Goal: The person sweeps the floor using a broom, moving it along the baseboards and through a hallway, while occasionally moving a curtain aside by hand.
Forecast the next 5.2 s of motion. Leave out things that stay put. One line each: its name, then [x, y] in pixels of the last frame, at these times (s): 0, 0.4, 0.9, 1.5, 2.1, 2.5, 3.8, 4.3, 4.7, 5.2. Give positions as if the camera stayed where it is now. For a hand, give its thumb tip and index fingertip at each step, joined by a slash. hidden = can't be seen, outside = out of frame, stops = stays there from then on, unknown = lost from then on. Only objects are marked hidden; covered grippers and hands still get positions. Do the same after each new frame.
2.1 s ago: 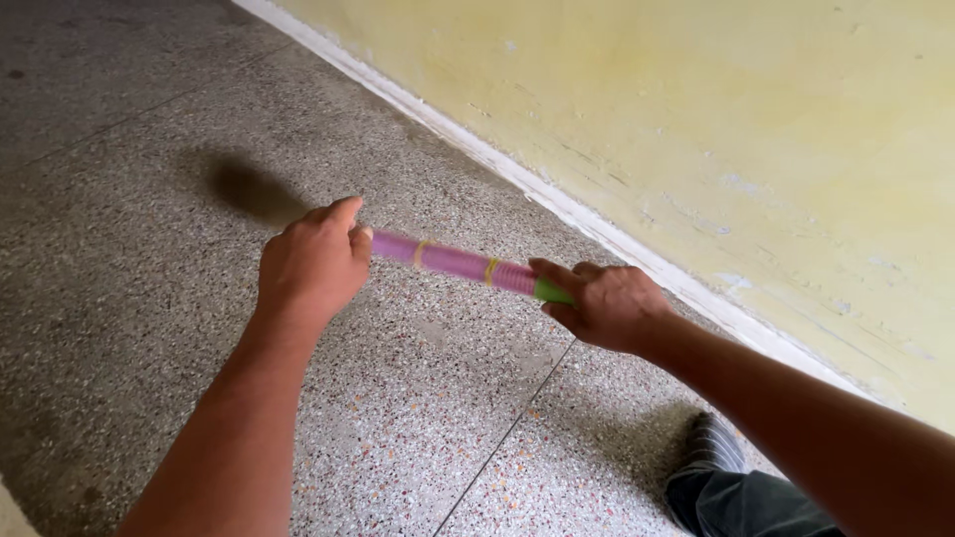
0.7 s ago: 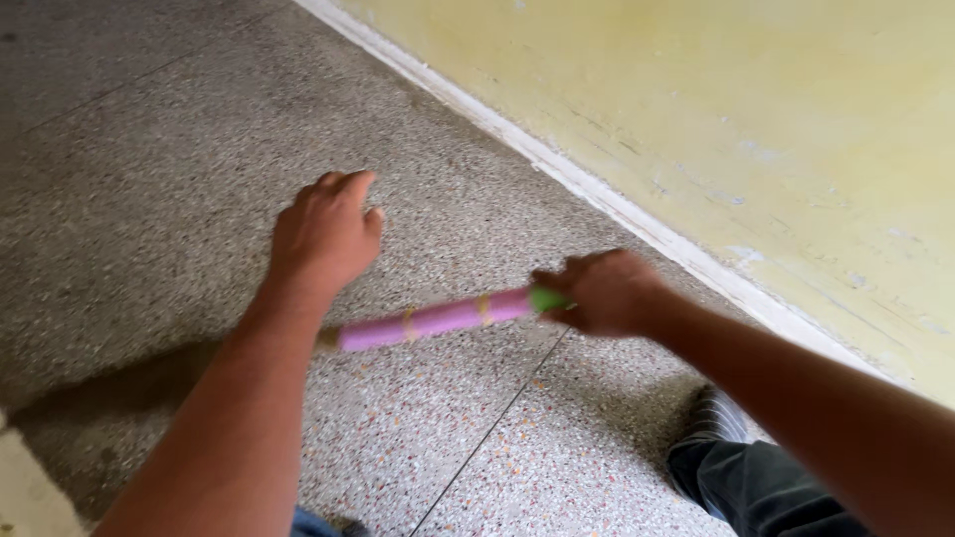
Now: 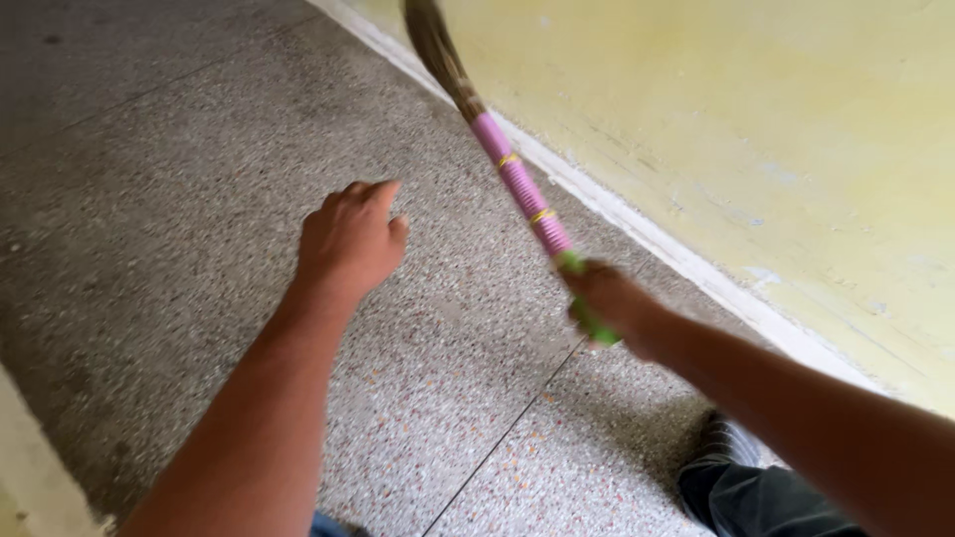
grass broom with pink and green handle: [488, 128] [482, 204] [492, 214] [571, 208] [584, 168] [609, 153] [511, 183] [690, 225] [717, 210] [707, 203]
left hand: [397, 219]/[387, 181] [396, 225]/[387, 189] [406, 237]/[395, 202] [416, 237]/[405, 201] [421, 239]/[413, 205] [423, 243]/[417, 210] [432, 247]/[425, 215] [459, 249]/[456, 215] [493, 265]/[489, 233] [509, 264]/[508, 232]
right hand: [562, 277]/[568, 286] [528, 323]/[533, 306] [527, 329]/[533, 324] [664, 305]/[644, 255] [731, 277]/[688, 232] [726, 256]/[702, 211] [653, 249]/[659, 228] [813, 302]/[840, 317] [847, 308]/[869, 319] [844, 300]/[867, 312]

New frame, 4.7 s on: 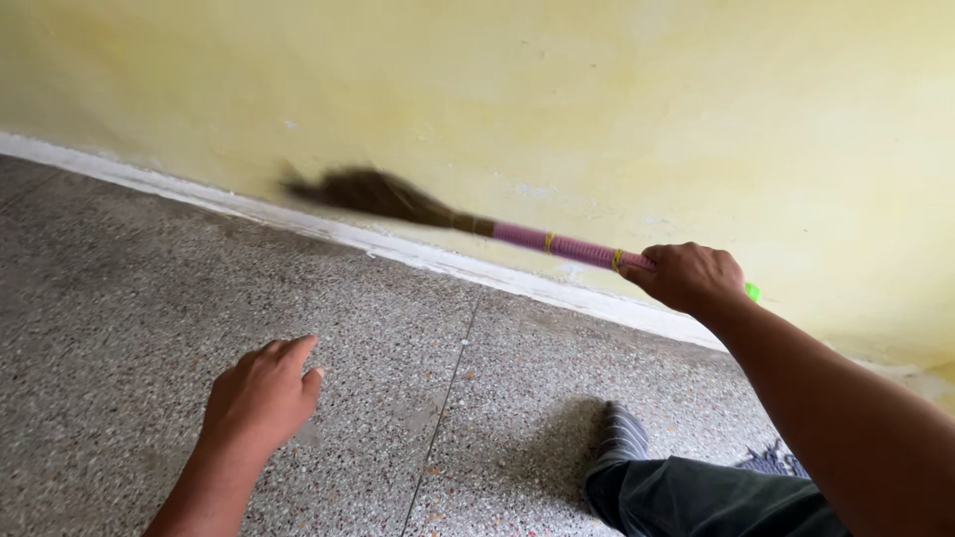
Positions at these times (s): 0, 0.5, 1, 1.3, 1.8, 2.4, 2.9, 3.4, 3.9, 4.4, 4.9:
grass broom with pink and green handle: [506, 233] [493, 232] [444, 230] [359, 252] [326, 254] [303, 238] [309, 240] [247, 309] [226, 408] outside outside
left hand: [314, 371]/[303, 339] [329, 364]/[320, 332] [309, 365]/[301, 332] [297, 361]/[286, 329] [290, 363]/[279, 331] [293, 365]/[284, 333] [293, 361]/[285, 331] [277, 353]/[275, 326] [159, 414]/[147, 406] outside/[10, 535] [54, 482]/[44, 460]
right hand: [625, 276]/[647, 275] [618, 272]/[641, 272] [565, 272]/[592, 276] [488, 282]/[511, 272] [488, 290]/[490, 275] [452, 300]/[465, 284] [470, 288]/[482, 268] [441, 335]/[451, 301] [361, 410]/[382, 390] [246, 505]/[270, 473] outside/[269, 495]

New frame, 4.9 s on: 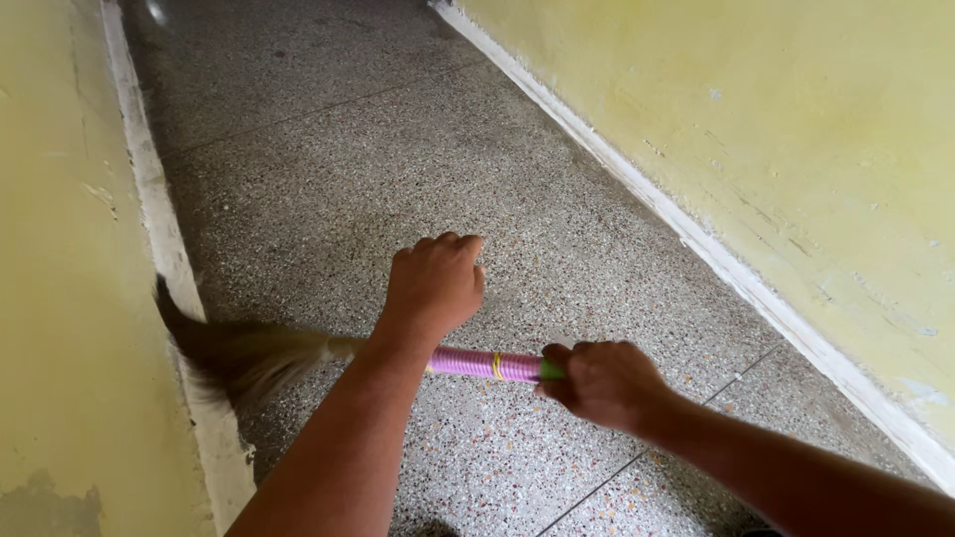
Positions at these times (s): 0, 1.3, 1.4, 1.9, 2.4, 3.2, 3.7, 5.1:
grass broom with pink and green handle: [436, 359] [310, 350] [354, 325] [355, 324] [425, 356] [457, 365] [523, 288] [300, 266]
left hand: [473, 268]/[470, 251] [474, 245]/[469, 233] [471, 237]/[468, 236] [476, 241]/[469, 231] [478, 245]/[471, 228] [512, 254]/[507, 237] [516, 258]/[506, 248] [517, 232]/[511, 225]
right hand: [535, 388]/[553, 374] [468, 428]/[479, 401] [471, 410]/[490, 391] [485, 386]/[506, 359] [537, 393]/[550, 366] [612, 335]/[620, 304] [616, 331]/[641, 322] [414, 397]/[443, 386]

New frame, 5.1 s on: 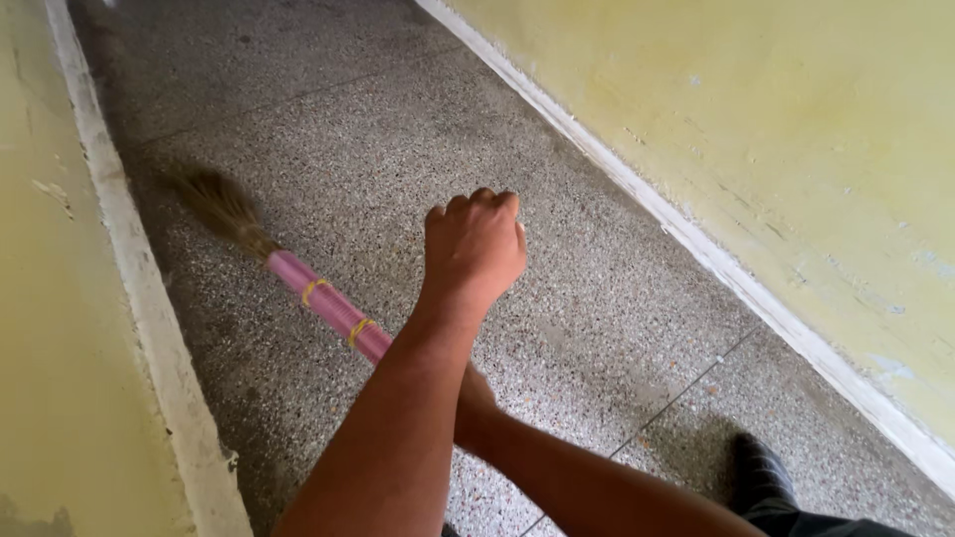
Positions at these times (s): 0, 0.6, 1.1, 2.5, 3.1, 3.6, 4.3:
grass broom with pink and green handle: [282, 264] [331, 350] [529, 259] [631, 219] [640, 206] [694, 183] [763, 252]
left hand: [509, 225]/[503, 217] [513, 240]/[506, 236] [521, 240]/[514, 235] [534, 254]/[527, 235] [506, 222]/[493, 200] [559, 219]/[550, 189] [659, 278]/[657, 248]
right hand: [406, 395]/[435, 383] [542, 376]/[538, 349] [683, 322]/[696, 307] [767, 302]/[774, 288] [745, 283]/[748, 272] [799, 287]/[807, 278] [951, 377]/outside

